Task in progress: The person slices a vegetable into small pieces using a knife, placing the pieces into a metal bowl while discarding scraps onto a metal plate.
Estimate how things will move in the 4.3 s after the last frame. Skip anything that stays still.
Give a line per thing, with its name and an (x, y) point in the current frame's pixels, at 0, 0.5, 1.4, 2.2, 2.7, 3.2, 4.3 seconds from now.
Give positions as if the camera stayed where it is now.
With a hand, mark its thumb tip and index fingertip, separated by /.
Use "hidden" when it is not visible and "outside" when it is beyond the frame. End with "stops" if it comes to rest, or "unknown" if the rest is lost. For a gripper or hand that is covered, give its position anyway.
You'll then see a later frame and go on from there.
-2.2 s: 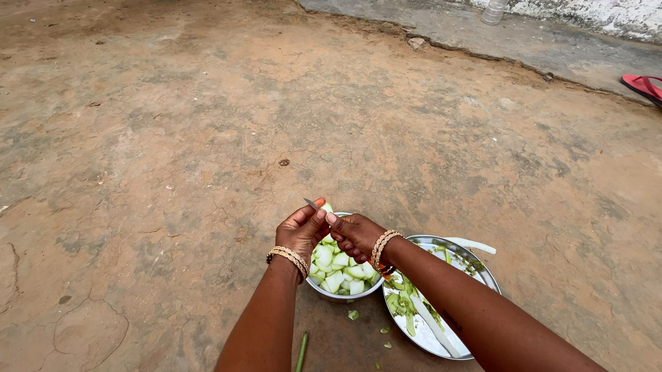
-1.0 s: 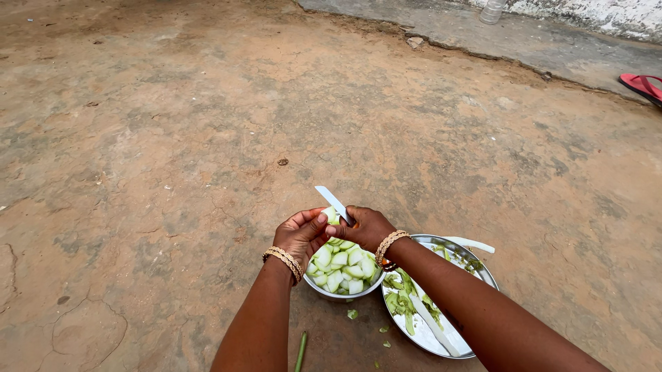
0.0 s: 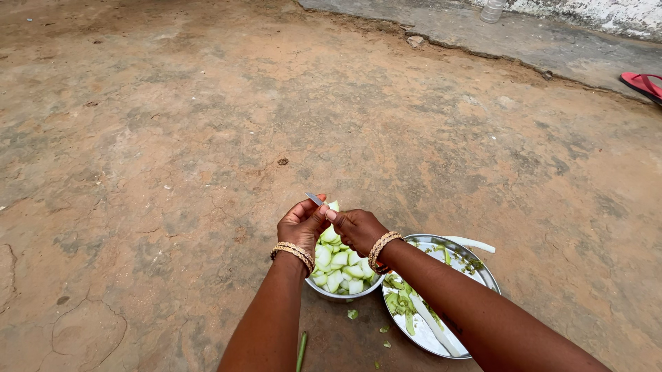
left hand: (326, 205)/(323, 197) (322, 209)/(320, 203) (327, 211)/(329, 205) (331, 208)/(332, 202) (332, 214)/(334, 206) stops
right hand: (327, 210)/(344, 236) (341, 209)/(353, 236) (329, 216)/(338, 226) (334, 208)/(354, 234) (338, 210)/(357, 238) (339, 210)/(356, 237) (328, 219)/(335, 242)

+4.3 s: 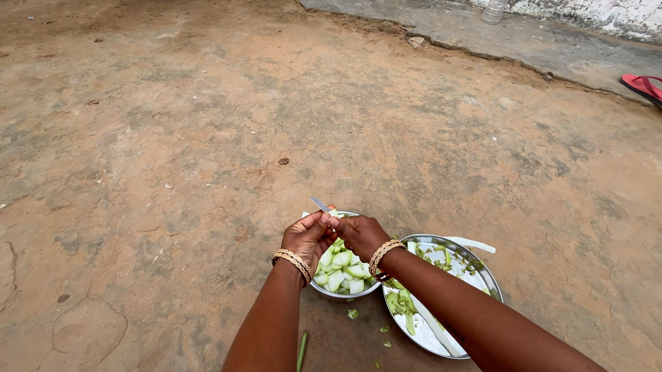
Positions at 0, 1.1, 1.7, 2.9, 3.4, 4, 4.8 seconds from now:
orange-handled knife: (330, 212) (340, 215) (339, 215) (340, 218) (358, 225) (358, 223) (358, 239)
left hand: (327, 214)/(332, 209) (330, 222)/(332, 213) (329, 222)/(331, 216) (337, 227)/(331, 219) (340, 234)/(336, 229) (340, 244)/(340, 222) (341, 257)/(350, 255)
right hand: (329, 219)/(336, 241) (342, 215)/(353, 241) (335, 225)/(336, 224) (341, 222)/(350, 242) (355, 226)/(372, 239) (370, 232)/(363, 224) (359, 245)/(355, 238)

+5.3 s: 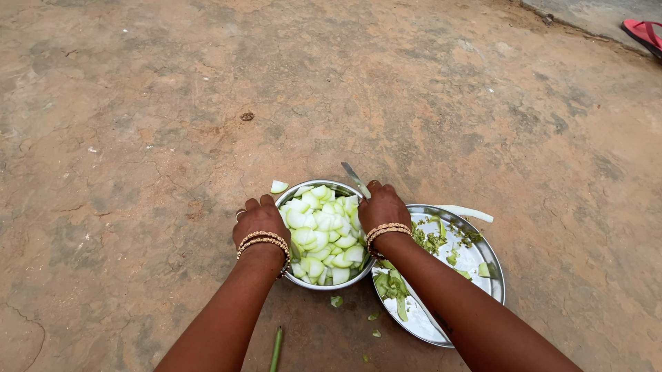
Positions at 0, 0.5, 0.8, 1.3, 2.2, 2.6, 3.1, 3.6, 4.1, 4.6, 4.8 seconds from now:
orange-handled knife: (364, 190) (345, 193) (283, 188) (254, 189) (366, 191) (362, 183) (384, 193) (400, 201) (322, 187) (297, 180) (298, 180)
metal bowl of vegetable slices: (323, 235) (302, 233) (233, 230) (197, 239) (190, 237) stops
small pale gourd slice: hidden hidden (359, 200) (359, 200) (359, 200) (356, 198) (374, 210) (396, 224) stops
left hand: (276, 229)/(265, 210) (252, 221)/(246, 208) (174, 214)/(174, 201) (144, 227)/(136, 214) (334, 204)/(336, 191) (350, 205)/(348, 192) (379, 211)/(374, 209) (372, 217)/(361, 214) (297, 194)/(279, 182) (292, 196)/(266, 183) (291, 195)/(274, 184)
right hand: (364, 203)/(371, 192) (345, 202)/(353, 195) (283, 198)/(289, 189) (248, 200)/(255, 197) (356, 210)/(370, 196) (354, 206)/(366, 196) (385, 222)/(386, 213) (397, 216)/(397, 214) (320, 199)/(324, 195) (295, 192)/(298, 177) (294, 193)/(297, 182)

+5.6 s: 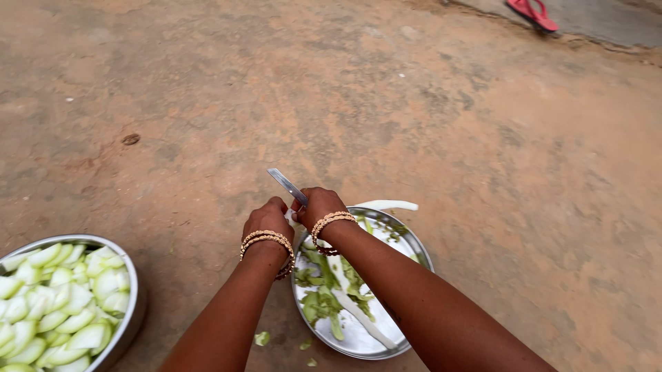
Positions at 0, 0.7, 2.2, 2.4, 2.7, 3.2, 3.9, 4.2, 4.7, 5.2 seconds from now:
orange-handled knife: (300, 197) (343, 138) (395, 179) (390, 177) (380, 180) (378, 181) (390, 163) (382, 176) (351, 190) (386, 201)
metal plate with scraps: (363, 282) (363, 282) (363, 282) (363, 282) (363, 282) (363, 282) (363, 282) (363, 282) (363, 282) (360, 261)
curved white vegetable strip: (387, 205) (387, 205) (387, 205) (387, 205) (387, 205) (382, 190) (375, 174) (360, 195) (307, 215) (307, 215)
pale wedge-shaped gourd slice: (291, 216) (260, 204) stops
left hand: (281, 225)/(281, 213) (334, 194)/(351, 156) (374, 199)/(393, 183) (372, 194)/(381, 184) (369, 188)/(365, 183) (368, 192)/(359, 185) (366, 188)/(362, 172) (348, 194)/(345, 184) (313, 225)/(307, 213) (295, 229)/(287, 219)
right hand: (295, 217)/(299, 212) (348, 168)/(341, 157) (392, 194)/(390, 189) (391, 191)/(387, 187) (388, 192)/(382, 181) (384, 194)/(382, 181) (380, 182)/(388, 175) (369, 196)/(372, 189) (363, 203)/(356, 196) (397, 212)/(395, 210)

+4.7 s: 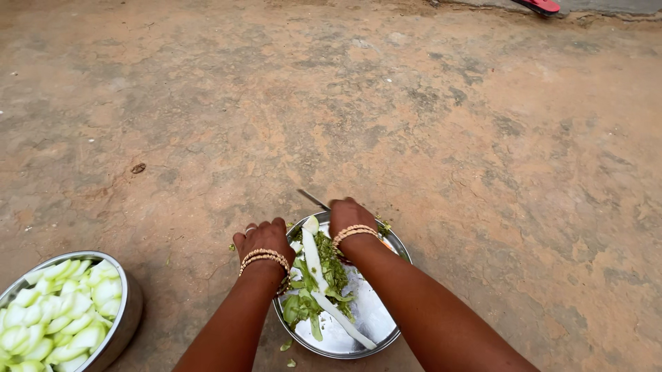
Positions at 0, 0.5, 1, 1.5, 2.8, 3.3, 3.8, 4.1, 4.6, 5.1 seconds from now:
orange-handled knife: (327, 208) (370, 215) (304, 217) (330, 211) (330, 219) (230, 248) (161, 313) (139, 352) (148, 356) (163, 328)
metal plate with scraps: (342, 284) (340, 286) (282, 274) (277, 274) stops
left hand: (283, 250)/(279, 236) (270, 253)/(263, 242) (221, 260)/(205, 246) (316, 241)/(315, 227) (293, 260)/(299, 241) (211, 297)/(210, 275) outside/(134, 354) outside outside outside
right hand: (339, 221)/(333, 213) (382, 227)/(381, 224) (296, 219)/(290, 216) (324, 228)/(327, 225) (318, 242)/(317, 236) (226, 270)/(230, 265) (161, 337)/(167, 331) (139, 371)/(142, 368) outside (163, 349)/(169, 343)

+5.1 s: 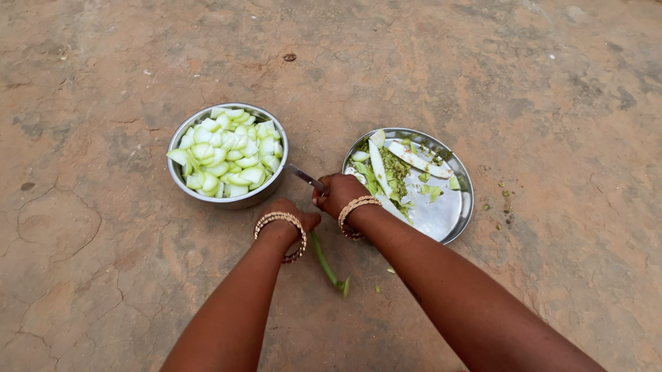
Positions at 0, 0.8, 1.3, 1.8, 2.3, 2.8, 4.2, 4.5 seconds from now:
orange-handled knife: (320, 186) (378, 181) (392, 196) (378, 202) (407, 166) (402, 191) (345, 192) (305, 205)
long green stem: (325, 265) (366, 183) (408, 169) stops
left hand: (317, 222)/(293, 222) (349, 196)/(334, 199) (357, 208)/(354, 206) (348, 230)/(352, 217) (383, 180)/(387, 177) (389, 244)/(383, 225) (318, 214)/(316, 210) (276, 235)/(276, 225)
right hand: (315, 202)/(319, 200) (369, 215)/(382, 199) (400, 211)/(396, 201) (379, 224)/(382, 216) (412, 182)/(410, 166) (399, 207)/(401, 202) (335, 211)/(338, 209) (299, 225)/(301, 222)

